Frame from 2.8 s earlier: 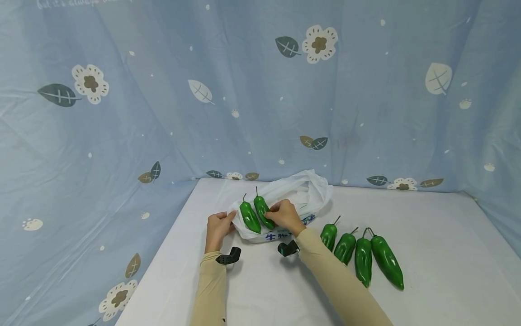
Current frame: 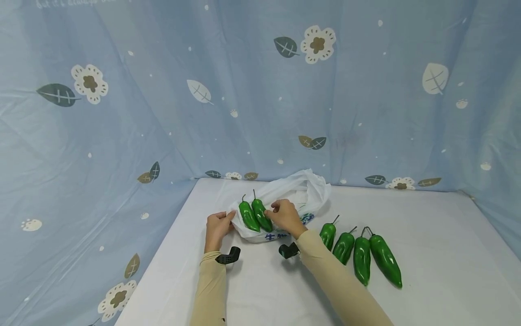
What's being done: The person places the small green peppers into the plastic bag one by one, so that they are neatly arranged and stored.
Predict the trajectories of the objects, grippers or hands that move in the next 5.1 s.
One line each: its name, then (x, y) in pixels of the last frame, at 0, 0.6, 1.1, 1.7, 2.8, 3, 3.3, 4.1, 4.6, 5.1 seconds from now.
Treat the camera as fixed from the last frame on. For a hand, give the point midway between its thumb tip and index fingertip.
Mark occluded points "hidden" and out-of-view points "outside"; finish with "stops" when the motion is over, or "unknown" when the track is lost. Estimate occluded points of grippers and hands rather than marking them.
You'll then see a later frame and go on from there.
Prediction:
right hand: (266, 211) (268, 205) (282, 201) (317, 196) (382, 200) (392, 204) (404, 210) (415, 223) (415, 234) (411, 241)

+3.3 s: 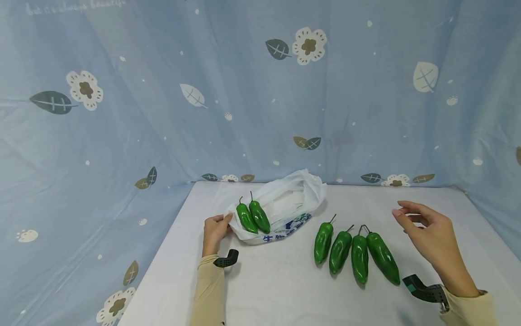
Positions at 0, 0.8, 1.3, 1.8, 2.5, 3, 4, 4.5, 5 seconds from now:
right hand: (399, 208) (410, 220) (411, 231) (407, 238) (399, 248) (391, 252) (387, 255) stops

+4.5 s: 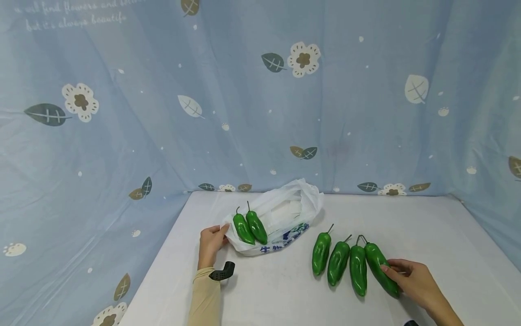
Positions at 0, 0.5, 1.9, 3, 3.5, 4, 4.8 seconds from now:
small green pepper: (381, 269) (381, 270) (385, 265) (377, 244) (368, 236) (358, 228) (341, 218)
right hand: (386, 266) (384, 268) (391, 263) (383, 241) (374, 234) (363, 227) (345, 214)

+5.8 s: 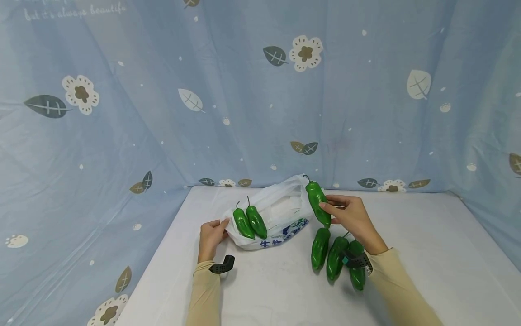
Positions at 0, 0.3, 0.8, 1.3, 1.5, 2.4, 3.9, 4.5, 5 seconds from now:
small green pepper: (318, 204) (310, 203) (300, 201) (292, 199) (289, 199) (276, 201) (268, 210) stops
right hand: (322, 200) (313, 201) (303, 199) (295, 197) (291, 197) (278, 200) (269, 209) (268, 212) (268, 214)

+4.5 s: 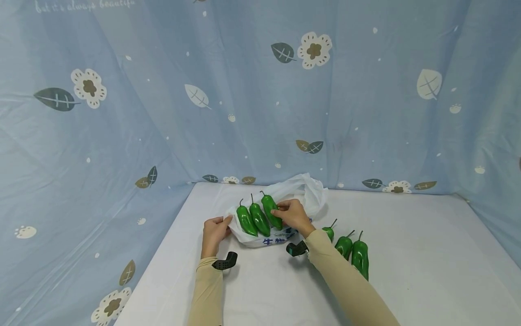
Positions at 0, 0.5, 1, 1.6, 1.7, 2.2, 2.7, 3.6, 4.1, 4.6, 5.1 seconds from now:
right hand: (272, 210) (272, 212) (272, 213) (272, 214) (272, 214) (274, 208) (279, 202) (303, 200) (323, 202) (344, 207) (359, 215)

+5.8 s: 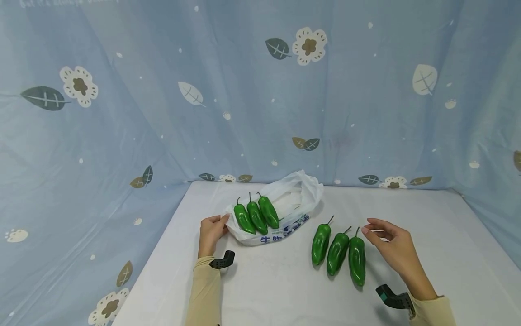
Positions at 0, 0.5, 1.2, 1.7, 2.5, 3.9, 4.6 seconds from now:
small green pepper: (357, 261) (357, 261) (357, 261) (357, 261) (358, 263) (362, 257) (362, 246)
right hand: (366, 226) (366, 237) (363, 245) (361, 247) (363, 249) (366, 245) (366, 235)

